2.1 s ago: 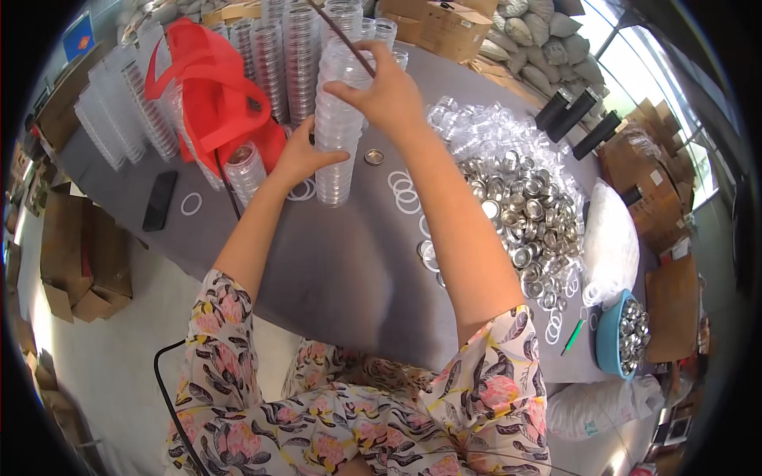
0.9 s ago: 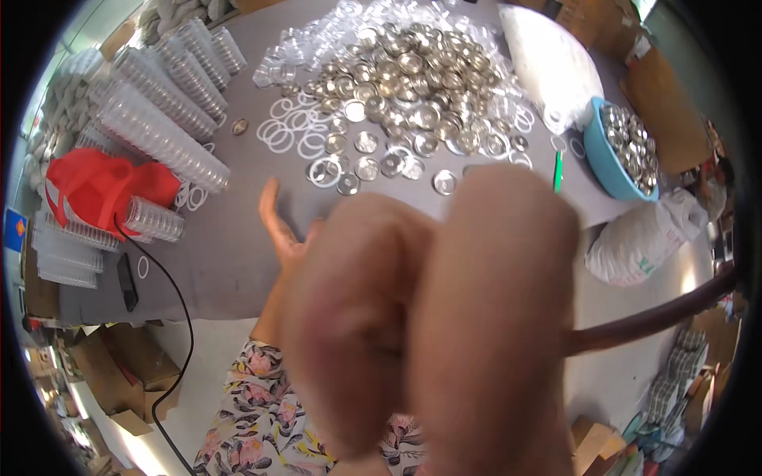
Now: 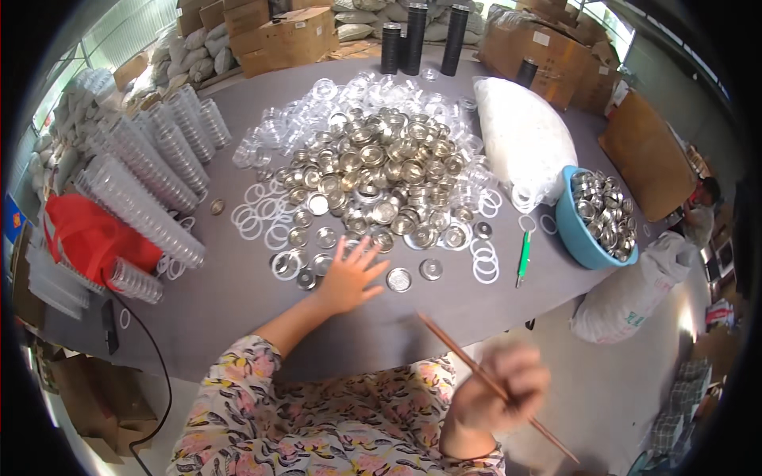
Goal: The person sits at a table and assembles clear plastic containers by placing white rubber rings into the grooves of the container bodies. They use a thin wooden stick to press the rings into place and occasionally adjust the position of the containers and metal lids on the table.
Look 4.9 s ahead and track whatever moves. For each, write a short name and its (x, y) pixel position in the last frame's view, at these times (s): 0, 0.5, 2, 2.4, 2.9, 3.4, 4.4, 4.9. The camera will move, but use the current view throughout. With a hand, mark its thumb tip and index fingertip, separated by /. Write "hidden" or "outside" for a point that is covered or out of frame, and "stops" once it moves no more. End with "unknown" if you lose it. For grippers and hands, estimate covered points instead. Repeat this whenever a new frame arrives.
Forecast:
thin wooden stick: (498, 388) (437, 272) (437, 268) (440, 269) (368, 300) (362, 307) (395, 318) (362, 315)
clear container with white ring: hidden (340, 218) (339, 279) (344, 274) (330, 274) (324, 275) (313, 329) (310, 331)
left hand: (379, 289)/(387, 262) (334, 227)/(343, 211) (334, 299)/(335, 288) (335, 293)/(331, 277) (320, 269)/(315, 254) (318, 272)/(315, 254) (329, 351)/(317, 320) (328, 355)/(315, 319)
right hand: (544, 393)/(508, 389) (417, 269)/(438, 245) (423, 255)/(437, 241) (421, 265)/(433, 253) (347, 292)/(358, 282) (345, 291)/(354, 288) (394, 286)/(373, 327) (359, 284)/(348, 328)

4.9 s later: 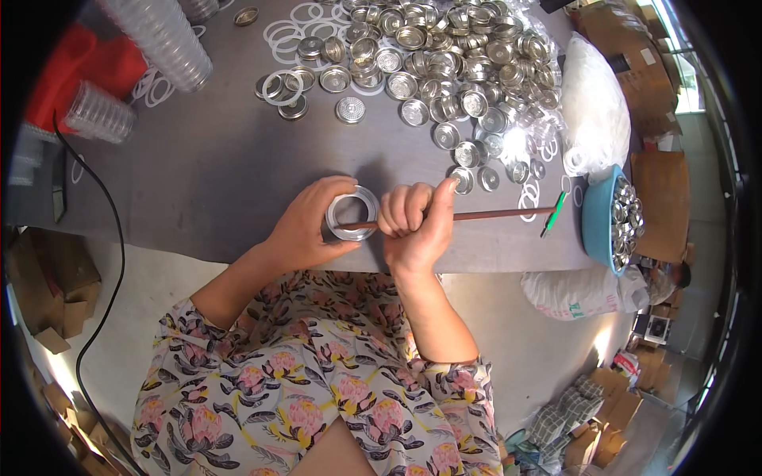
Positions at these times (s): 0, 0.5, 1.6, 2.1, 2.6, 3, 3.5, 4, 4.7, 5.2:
thin wooden stick: (446, 218) (448, 215) (380, 196) (441, 233) (455, 225) (449, 190) (431, 180) (458, 166) (488, 176) (468, 136)
clear container with white ring: (351, 213) (351, 214) (315, 200) (201, 153) (193, 153) (190, 142) stops
left hand: (355, 244)/(353, 195) (355, 244)/(350, 185) (329, 231)/(317, 158) (169, 160)/(198, 133) (219, 155)/(201, 114) (364, 55)/(373, 24) outside outside outside outside
right hand: (458, 179)/(419, 227) (428, 171)/(400, 230) (356, 199)/(351, 173) (446, 213)/(401, 197) (444, 213)/(460, 195) (426, 192)/(444, 167) (405, 219)/(415, 196) (432, 191)/(448, 168) (464, 179)/(485, 159) (440, 145)/(459, 123)

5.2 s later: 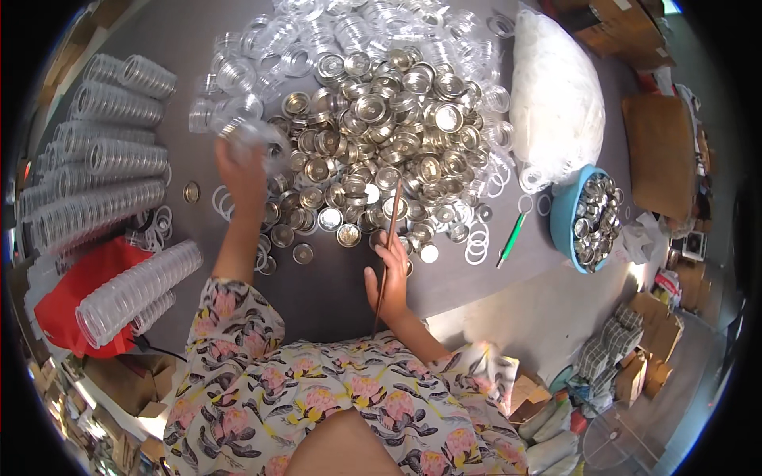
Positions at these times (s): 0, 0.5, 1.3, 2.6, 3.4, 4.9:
thin wooden stick: (388, 252) (378, 253) (377, 253) (415, 210) (420, 214) hidden
clear plastic container: (242, 133) (338, 289) (312, 297) stops
clear plastic container: hidden (351, 260) (343, 306) stops
small bunch of clear containers: (208, 115) (208, 115) (204, 123) (311, 225) stops
left hand: (254, 145)/(231, 131) (333, 291)/(343, 258) (234, 128)/(215, 98) (323, 237)/(342, 187) (303, 50)/(296, 30) (288, 68)/(274, 39)
right hand: (368, 268)/(377, 248) (361, 270)/(368, 252) (361, 262)/(365, 243) (394, 227)/(404, 209) (404, 233)/(413, 218) (408, 247)/(419, 225)

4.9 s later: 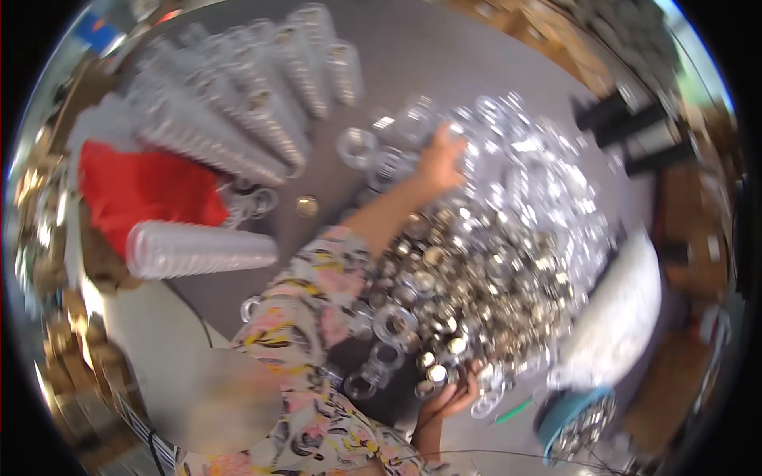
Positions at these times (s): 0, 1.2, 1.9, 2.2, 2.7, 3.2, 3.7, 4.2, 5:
short stack of clear containers: hidden hidden (483, 167) (452, 354) (434, 344) stops
left hand: (458, 174)/(465, 142) (498, 251)/(515, 222) (493, 170)/(481, 140) (434, 366)/(468, 335) (558, 216)/(567, 198) (545, 214)/(549, 179) (517, 196)/(541, 170) (521, 191)/(543, 164) (515, 185)/(537, 162)
right hand: (451, 385)/(467, 373) (436, 391)/(453, 387) (446, 398)/(463, 393) (442, 396)/(461, 389) (435, 385)/(451, 381) stops

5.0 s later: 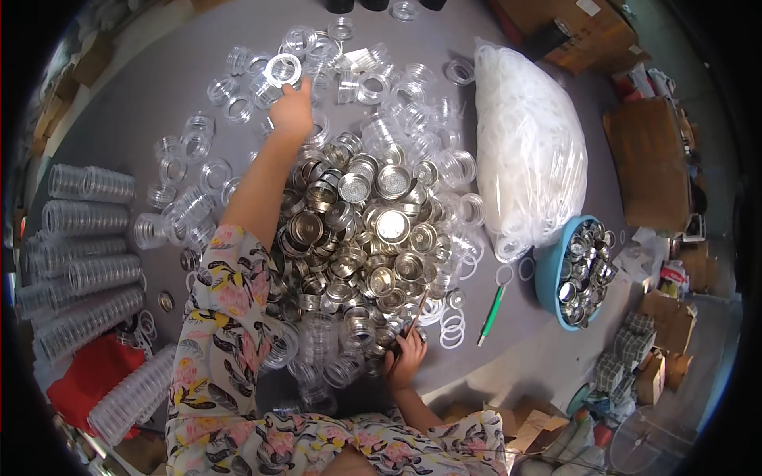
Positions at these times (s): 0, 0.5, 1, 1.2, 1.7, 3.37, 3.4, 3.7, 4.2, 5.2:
thin wooden stick: (408, 333) (405, 332) (405, 334) (403, 333) (400, 338) hidden hidden (404, 334) (408, 349) (295, 417)
clear plastic container: (287, 408) (287, 408) (287, 408) (287, 408) (287, 408) (287, 408) (287, 408) (287, 408) (287, 408) (263, 427)
clear plastic container: (319, 405) (319, 405) (319, 405) (319, 405) (319, 405) (319, 405) (319, 405) (319, 405) (319, 405) (290, 424)
short stack of clear containers: (276, 101) (303, 160) (344, 318) (338, 329) stops
short stack of clear containers: hidden hidden hidden (396, 142) (360, 105) (368, 319) (368, 319) (368, 319) hidden hidden
short stack of clear containers: hidden hidden hidden hidden hidden (279, 112) (279, 118) (239, 169) (359, 329) (359, 329)
left hand: (301, 119)/(304, 81) (314, 170)/(289, 106) (325, 325)/(374, 295) (366, 227)/(390, 164) (357, 124)/(346, 84) (274, 120)/(279, 103) (270, 124)/(274, 105) (230, 173)/(221, 139) (253, 331)/(250, 287) (279, 423)/(249, 406)
right hand: (388, 350)/(398, 336) (386, 347)/(396, 333) (388, 347)/(397, 333) (384, 348)/(394, 334) (382, 351)/(391, 336) (395, 345)/(407, 328) (396, 345)/(408, 329) (395, 344)/(405, 329) (401, 349)/(407, 333) (288, 422)/(287, 417)

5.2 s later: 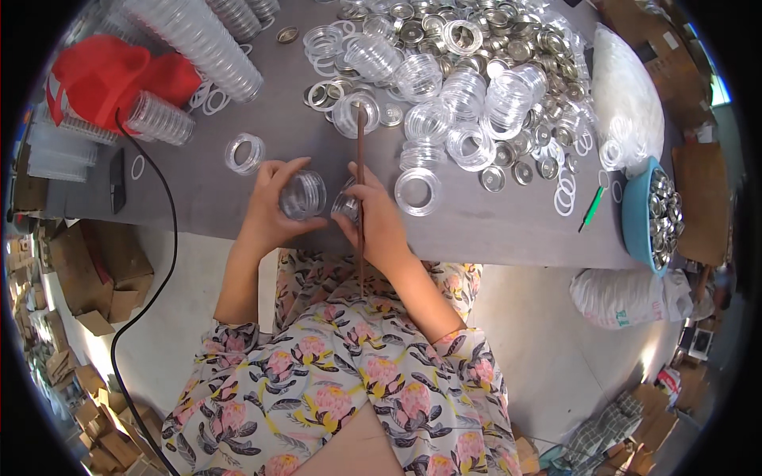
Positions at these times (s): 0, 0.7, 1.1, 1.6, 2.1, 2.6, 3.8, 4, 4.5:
thin wooden stick: (361, 202) (366, 199) (399, 216) (413, 223) (422, 219) (421, 219) (444, 229) (443, 228) (477, 167)
clear container with white ring: (244, 154) (244, 154) (252, 160) (229, 163) stops
clear plastic container: (302, 194) (291, 169) (268, 165) stops
clear plastic container: (349, 205) (334, 178) (312, 168) stops
clear plastic container: hidden hidden hidden hidden hidden (389, 170) (371, 201) stops
clear plastic container: hidden hidden hidden hidden hidden hidden (404, 102) (367, 140) hidden
left hand: (315, 222)/(304, 160) (316, 201)/(316, 169) (236, 162)/(237, 154) (356, 218)/(354, 175) (338, 178)/(339, 142) (372, 173)/(377, 169) (403, 126)/(406, 114) (365, 162)/(373, 146) (422, 133)/(432, 120)
right hand: (340, 214)/(352, 192) (345, 213)/(352, 202) (377, 227)/(384, 222) (402, 218)/(407, 216) (407, 218)/(413, 210) (408, 220)/(410, 215) (426, 220)/(439, 213) (426, 220)/(439, 212) (472, 174)/(473, 165)

